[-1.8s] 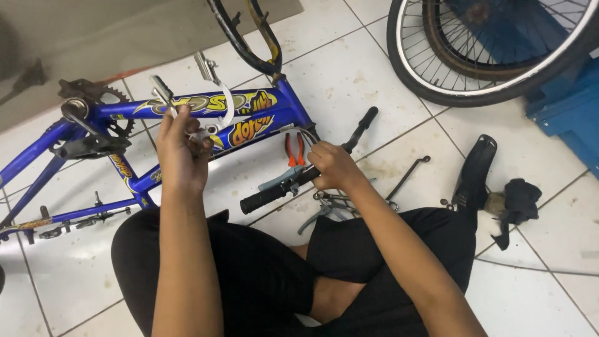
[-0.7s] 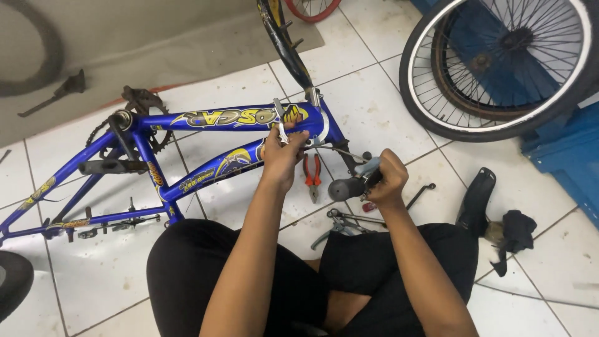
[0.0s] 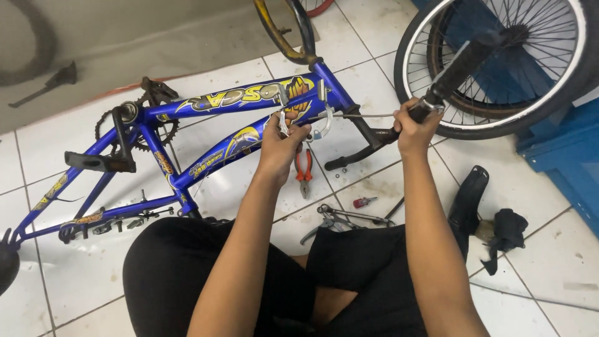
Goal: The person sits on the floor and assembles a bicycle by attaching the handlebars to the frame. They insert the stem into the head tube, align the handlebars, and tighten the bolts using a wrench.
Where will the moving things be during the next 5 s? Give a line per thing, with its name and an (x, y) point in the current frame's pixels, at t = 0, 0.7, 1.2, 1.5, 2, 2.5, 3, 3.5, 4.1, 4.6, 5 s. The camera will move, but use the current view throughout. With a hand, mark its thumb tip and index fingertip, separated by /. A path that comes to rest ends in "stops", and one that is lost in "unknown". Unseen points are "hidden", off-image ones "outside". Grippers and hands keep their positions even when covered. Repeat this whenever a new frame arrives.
silver brake caliper: (313, 125) (301, 129) (298, 128) (301, 129) (296, 128) (284, 124) (280, 128) (296, 124) (307, 128) (313, 133) (306, 134)
blue bicycle frame with fork: (211, 126) (231, 121) (231, 120) (228, 126) (225, 129) (223, 127) (218, 128) (218, 134) (219, 137) (214, 142) (213, 143)
black handlebar: (386, 137) (365, 163) (359, 164) (356, 169) (355, 175) (350, 173) (347, 180) (340, 194) (336, 195) (329, 203) (327, 205)
left hand: (309, 127)/(297, 118) (300, 127)/(290, 119) (296, 126)/(287, 116) (297, 127)/(289, 117) (292, 116)/(286, 111) (272, 111)/(275, 110) (269, 113)/(270, 113) (281, 108)/(287, 108) (291, 107)/(299, 106) (297, 111)/(304, 110) (289, 112)/(297, 112)
right hand: (395, 113)/(402, 122) (391, 138)/(399, 142) (385, 141)/(389, 142) (383, 148)/(378, 149) (377, 155)/(374, 158) (348, 154)/(361, 153) (341, 168)/(350, 178) (333, 182)/(347, 185) (335, 179)/(347, 176) (322, 189)/(332, 186) (324, 189)/(334, 188)

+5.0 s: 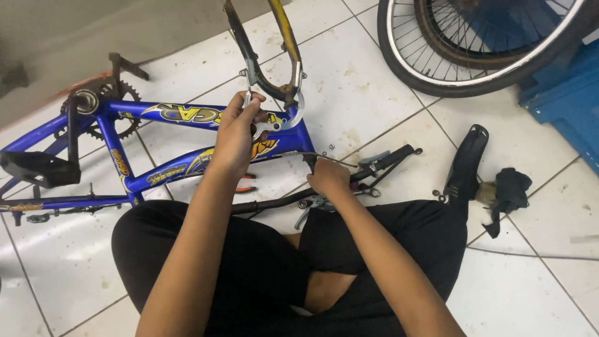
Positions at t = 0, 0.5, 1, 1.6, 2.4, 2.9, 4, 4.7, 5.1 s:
silver brake caliper: (279, 122) (278, 119) (306, 78) (332, 98) (301, 106) (302, 100) stops
blue bicycle frame with fork: (185, 139) (182, 135) (182, 135) (178, 132) (173, 134) (176, 131) (174, 127) (176, 124) (177, 123)
left hand: (255, 99)/(265, 97) (258, 100)/(270, 100) (312, 83)/(307, 85) (275, 97)/(274, 84) (278, 99)/(277, 85) (279, 96)/(279, 86) (278, 96)/(279, 79) (278, 94)/(278, 84) (280, 96)/(278, 86)
right hand: (312, 174)/(323, 172) (314, 162)/(326, 169) (303, 121)/(312, 110) (336, 92)/(323, 99) (291, 119)/(289, 111) (290, 110)/(288, 105) stops

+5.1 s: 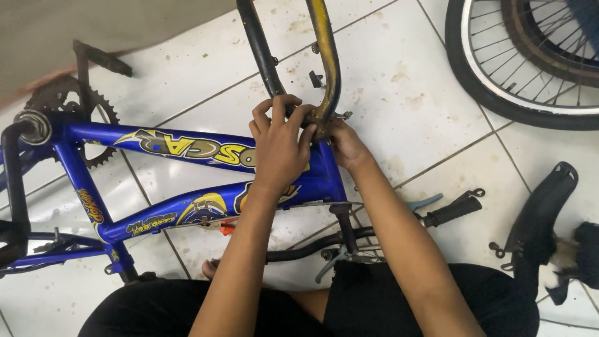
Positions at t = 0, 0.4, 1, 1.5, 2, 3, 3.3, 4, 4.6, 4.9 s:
silver brake caliper: (337, 114) (335, 116) (336, 117) (333, 116) (332, 117) (370, 103) (349, 117) (334, 127) (340, 132) (349, 135)
blue bicycle frame with fork: (174, 174) (176, 175) (176, 175) (179, 176) (177, 176) (196, 189) stops
left hand: (314, 126)/(312, 111) (312, 125)/(320, 105) (312, 126)/(319, 100) (311, 126)/(317, 103) (310, 125)/(317, 103) (354, 135)/(352, 113) (330, 128)/(333, 126) (321, 124)/(320, 124) (333, 130)/(330, 128) (345, 138)/(345, 136)
right hand: (318, 126)/(316, 121) (318, 130)/(314, 123) (319, 131)/(318, 126) (313, 128)/(314, 127) (315, 131)/(317, 131) (362, 122)/(361, 137) (339, 136)/(334, 144) (359, 168)/(364, 146) (369, 137)/(358, 140) (358, 135)/(334, 144)

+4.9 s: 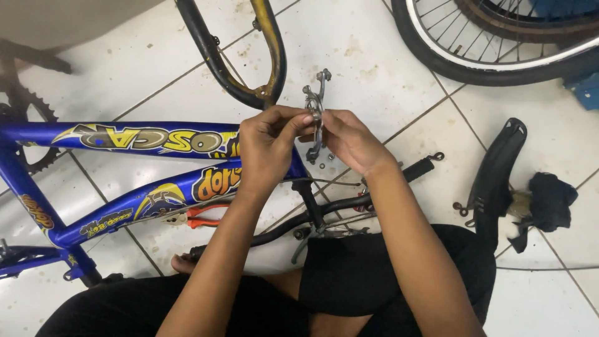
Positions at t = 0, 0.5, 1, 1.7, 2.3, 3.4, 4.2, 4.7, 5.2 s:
silver brake caliper: (315, 112) (245, 70) (244, 71) (359, 85) (334, 87) (295, 94) (285, 84) (296, 85) (287, 72)
left hand: (311, 116)/(311, 114) (212, 67)/(219, 66) (210, 73)/(216, 70) (360, 91)/(357, 87) (298, 66)/(287, 70) (293, 73)/(290, 66) (284, 83)/(288, 71) (275, 88)/(284, 89) (273, 86)/(278, 90)
right hand: (325, 113)/(303, 124) (304, 100)/(289, 95) (298, 99)/(290, 95) (370, 91)/(356, 112) (338, 82)/(328, 84) (293, 103)/(289, 95) (289, 100)/(285, 87) (288, 113)/(289, 89) (276, 104)/(279, 75)

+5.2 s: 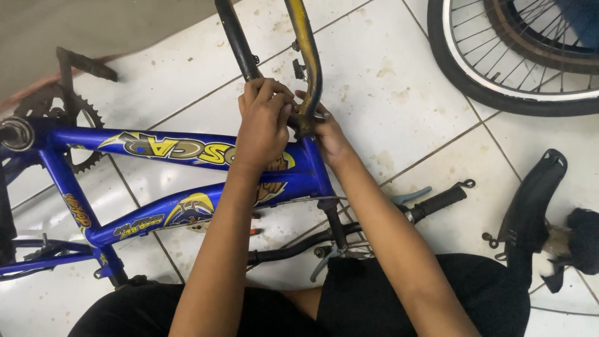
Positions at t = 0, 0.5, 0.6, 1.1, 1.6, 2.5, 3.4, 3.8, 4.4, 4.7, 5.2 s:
left hand: (290, 105)/(295, 109) (292, 106)/(296, 110) (290, 104)/(296, 109) (272, 92)/(257, 79) (273, 93)/(269, 89) (283, 102)/(266, 91) (275, 87)/(268, 90) (285, 86)/(267, 96) (290, 85)/(278, 98) (294, 97)/(277, 101) (289, 83)/(280, 96)
right hand: (292, 121)/(295, 94) (298, 122)/(298, 109) (299, 120)/(302, 104) (301, 121)/(304, 103) (302, 116)/(304, 102) (301, 109)/(310, 105) (334, 85)/(310, 99) (312, 103)/(309, 103) (311, 96)/(306, 98) (321, 74)/(314, 82) (314, 81)/(313, 83)

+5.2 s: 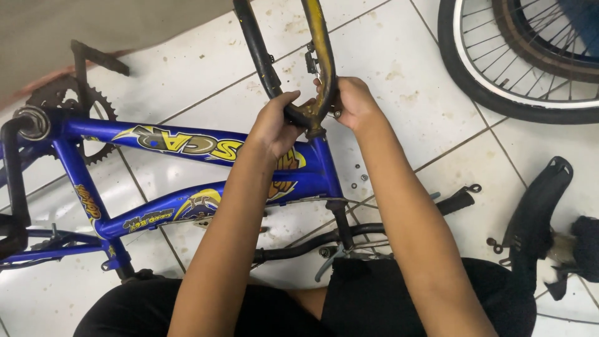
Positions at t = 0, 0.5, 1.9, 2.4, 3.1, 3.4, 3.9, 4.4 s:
silver brake caliper: (315, 90) (314, 91) (308, 97) (306, 98) (286, 92) (278, 86) (290, 101) (295, 107)
left hand: (301, 83)/(289, 96) (244, 74)/(287, 84) (245, 54)/(271, 55) (257, 61)/(283, 75) (255, 63)/(286, 83) (283, 78)/(282, 88) (290, 102)/(276, 97) (297, 107)/(281, 100)
right hand: (323, 81)/(321, 84) (321, 84)/(316, 84) (306, 68)/(307, 79) (311, 72)/(308, 81) (314, 87)/(312, 86) (306, 82)/(309, 85) (352, 108)/(350, 112) (357, 188)/(357, 175)

